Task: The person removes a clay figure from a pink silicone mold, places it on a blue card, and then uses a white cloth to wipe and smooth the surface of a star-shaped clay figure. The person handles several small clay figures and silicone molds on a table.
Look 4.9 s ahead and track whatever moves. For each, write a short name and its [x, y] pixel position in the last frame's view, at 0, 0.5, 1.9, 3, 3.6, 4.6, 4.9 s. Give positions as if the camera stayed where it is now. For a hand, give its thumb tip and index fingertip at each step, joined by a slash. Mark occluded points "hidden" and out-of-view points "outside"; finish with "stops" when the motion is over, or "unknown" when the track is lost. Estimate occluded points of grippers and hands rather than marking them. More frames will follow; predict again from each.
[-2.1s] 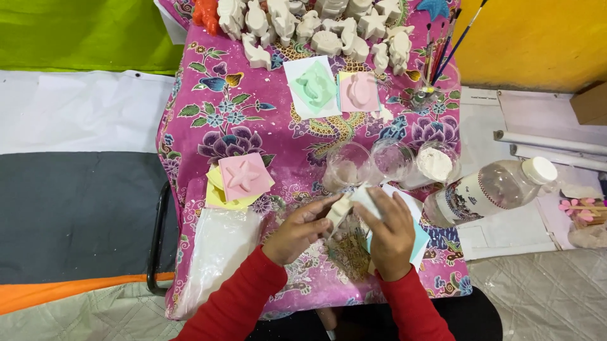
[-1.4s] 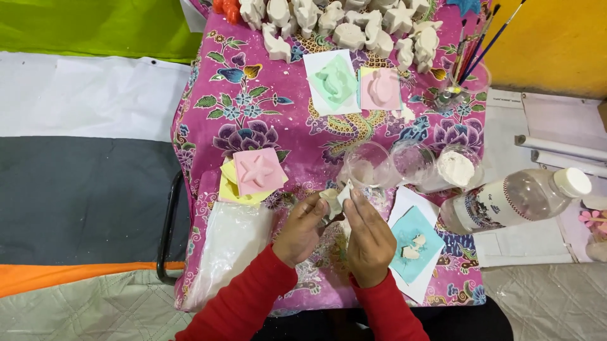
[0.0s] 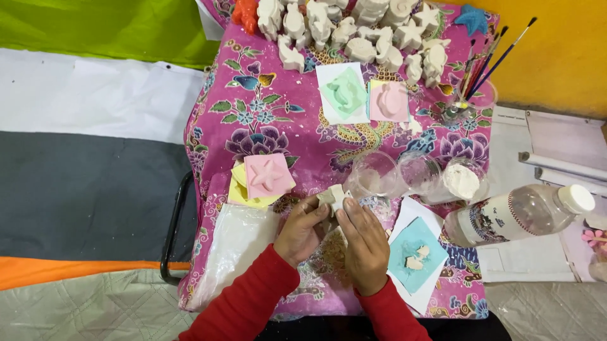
white plaster dolphin figure: [331, 199] [329, 196] [329, 194] [332, 198] [337, 211] [346, 208] [347, 208]
small gray-white sandpaper piece: [342, 204] [334, 210] [345, 207] [350, 208] [364, 204] [344, 218] [335, 224]
left hand: [326, 207]/[331, 199] [322, 203]/[324, 198] [324, 201]/[327, 200] [328, 203]/[329, 194] [334, 220]/[350, 196] [333, 212]/[348, 192] [334, 217]/[348, 193]
right hand: [344, 225]/[337, 212] [334, 229]/[330, 217] [339, 228]/[336, 218] [346, 225]/[345, 216] [354, 228]/[344, 217] [342, 245]/[333, 233] [341, 245]/[332, 232]

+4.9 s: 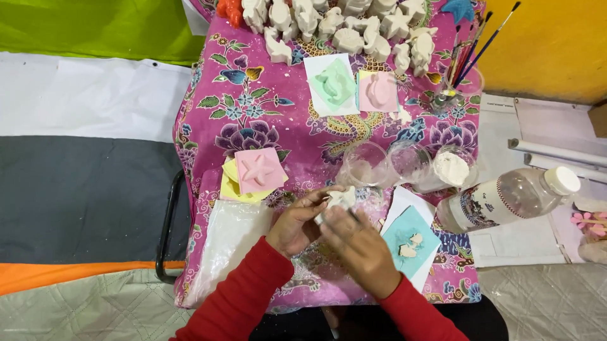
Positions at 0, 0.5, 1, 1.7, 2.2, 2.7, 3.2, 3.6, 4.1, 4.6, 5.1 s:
small gray-white sandpaper piece: [327, 217] [328, 222] [352, 198] [363, 189] [352, 200] [353, 194] [345, 217] [344, 200] [342, 202] [350, 187] [335, 212]
left hand: [326, 210]/[339, 186] [325, 210]/[338, 187] [328, 210]/[342, 187] [325, 204]/[338, 189] [325, 208]/[336, 183] [325, 207]/[335, 183] [322, 202]/[332, 181] [319, 196]/[331, 183] [321, 197]/[333, 184] [322, 200]/[333, 183] [324, 205]/[334, 182]
right hand: [334, 238]/[324, 225] [332, 242]/[321, 232] [351, 227]/[337, 215] [372, 208]/[353, 194] [351, 225]/[342, 207] [357, 219]/[344, 202] [351, 243]/[340, 227] [349, 219]/[335, 210] [348, 224]/[331, 215] [350, 208]/[335, 197] [336, 237]/[327, 223]

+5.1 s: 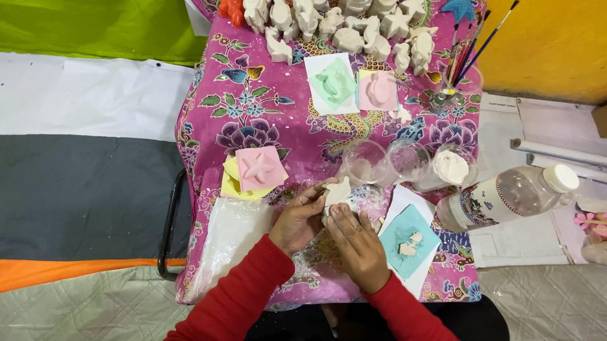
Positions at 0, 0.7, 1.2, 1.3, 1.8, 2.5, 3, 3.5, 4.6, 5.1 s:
white plaster dolphin figure: [337, 195] [334, 197] [332, 195] [333, 195] [330, 202] [332, 203] [334, 206] [333, 193] [328, 195] [322, 193]
small gray-white sandpaper piece: [337, 210] [346, 198] [334, 213] [335, 214] [339, 195] [347, 187] [354, 191] [333, 217] [351, 220] [353, 210]
left hand: [325, 203]/[335, 181] [326, 204]/[333, 180] [320, 199]/[330, 179] [321, 198]/[331, 178] [324, 197]/[336, 181] [329, 203]/[335, 185] [330, 208]/[338, 183] [322, 200]/[329, 177] [328, 206]/[326, 191] [333, 215]/[325, 188]
right hand: [338, 235]/[328, 221] [351, 221]/[336, 206] [340, 242]/[328, 229] [344, 243]/[329, 227] [338, 219]/[321, 210] [350, 207]/[329, 191] [352, 216]/[342, 195] [328, 245]/[321, 227] [368, 220]/[366, 209] [359, 221]/[378, 190]

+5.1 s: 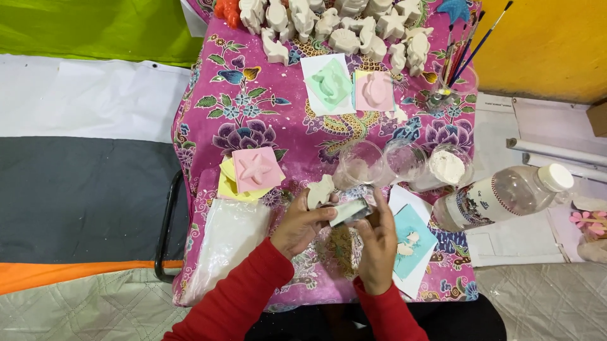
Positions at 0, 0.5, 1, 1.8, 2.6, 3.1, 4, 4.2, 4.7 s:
white plaster dolphin figure: [320, 192] [324, 190] [332, 193] [341, 202] [341, 205] [341, 201] [336, 194] [333, 194] [337, 198]
small gray-white sandpaper piece: [350, 209] [363, 221] [346, 220] [346, 220] [347, 219] [347, 219] [342, 220] [352, 221] [344, 219]
left hand: [331, 214]/[323, 187] [313, 190]/[327, 183] [321, 194]/[328, 193] [332, 202]/[337, 199] [331, 203]/[335, 201] [334, 202]/[336, 198] [329, 204]/[331, 190] [322, 199]/[328, 189] [331, 197]/[331, 200]
right hand: [357, 221]/[375, 189] [358, 222]/[365, 214] [348, 215]/[345, 212] [356, 214]/[347, 212] [360, 213]/[349, 211] [361, 215]/[352, 213] [349, 233]/[345, 216] [360, 230]/[358, 219] [351, 216]/[347, 217]

